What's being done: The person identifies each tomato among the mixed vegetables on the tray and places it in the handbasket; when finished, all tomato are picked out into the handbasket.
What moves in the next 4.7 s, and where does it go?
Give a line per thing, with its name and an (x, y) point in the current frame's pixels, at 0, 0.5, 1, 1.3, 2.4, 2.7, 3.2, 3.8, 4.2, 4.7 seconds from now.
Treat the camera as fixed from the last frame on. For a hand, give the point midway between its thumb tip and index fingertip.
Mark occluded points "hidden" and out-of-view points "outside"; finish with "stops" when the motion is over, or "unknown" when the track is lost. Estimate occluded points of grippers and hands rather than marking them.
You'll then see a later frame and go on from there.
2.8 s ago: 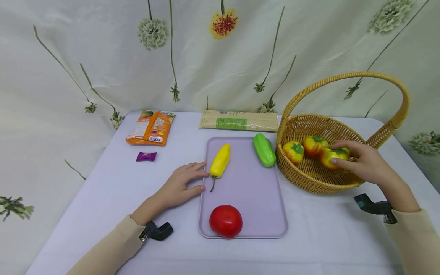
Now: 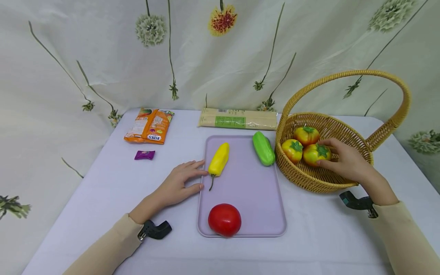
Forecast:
tomato with red bottom and yellow top: (224, 219) (224, 219) (224, 219) (224, 219) (224, 219) (224, 219) (224, 219) (223, 220) (224, 216) (225, 203)
right hand: (308, 153) (310, 153) (311, 153) (311, 152) (294, 150) (259, 168) (221, 203) (213, 229) (213, 219) (215, 199)

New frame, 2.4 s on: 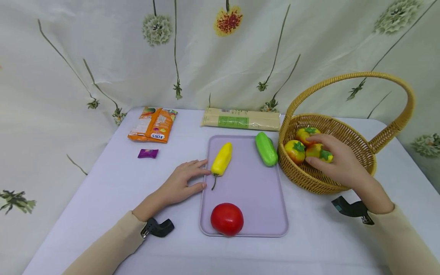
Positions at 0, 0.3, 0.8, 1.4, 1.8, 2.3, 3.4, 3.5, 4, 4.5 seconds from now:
tomato with red bottom and yellow top: (227, 218) (227, 218) (227, 218) (226, 219) (226, 215) (228, 203) (230, 197) (231, 197) stops
right hand: (297, 151) (262, 168) (224, 202) (216, 228) (215, 218) (218, 198) (220, 196) (221, 195) (221, 196) (219, 200)

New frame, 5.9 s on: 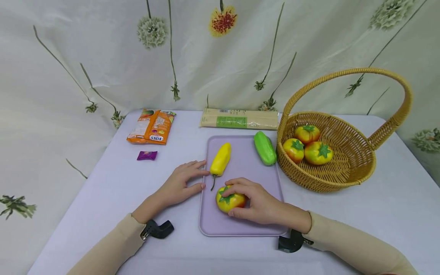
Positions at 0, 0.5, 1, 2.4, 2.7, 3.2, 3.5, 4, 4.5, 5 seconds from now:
tomato with red bottom and yellow top: (231, 199) (231, 200) (231, 199) (250, 170) (295, 154) (322, 159) (319, 160) (317, 160) (315, 163) (313, 165)
right hand: (217, 204) (216, 205) (216, 205) (237, 177) (281, 157) (311, 159) (306, 161) (304, 161) (302, 164) (302, 167)

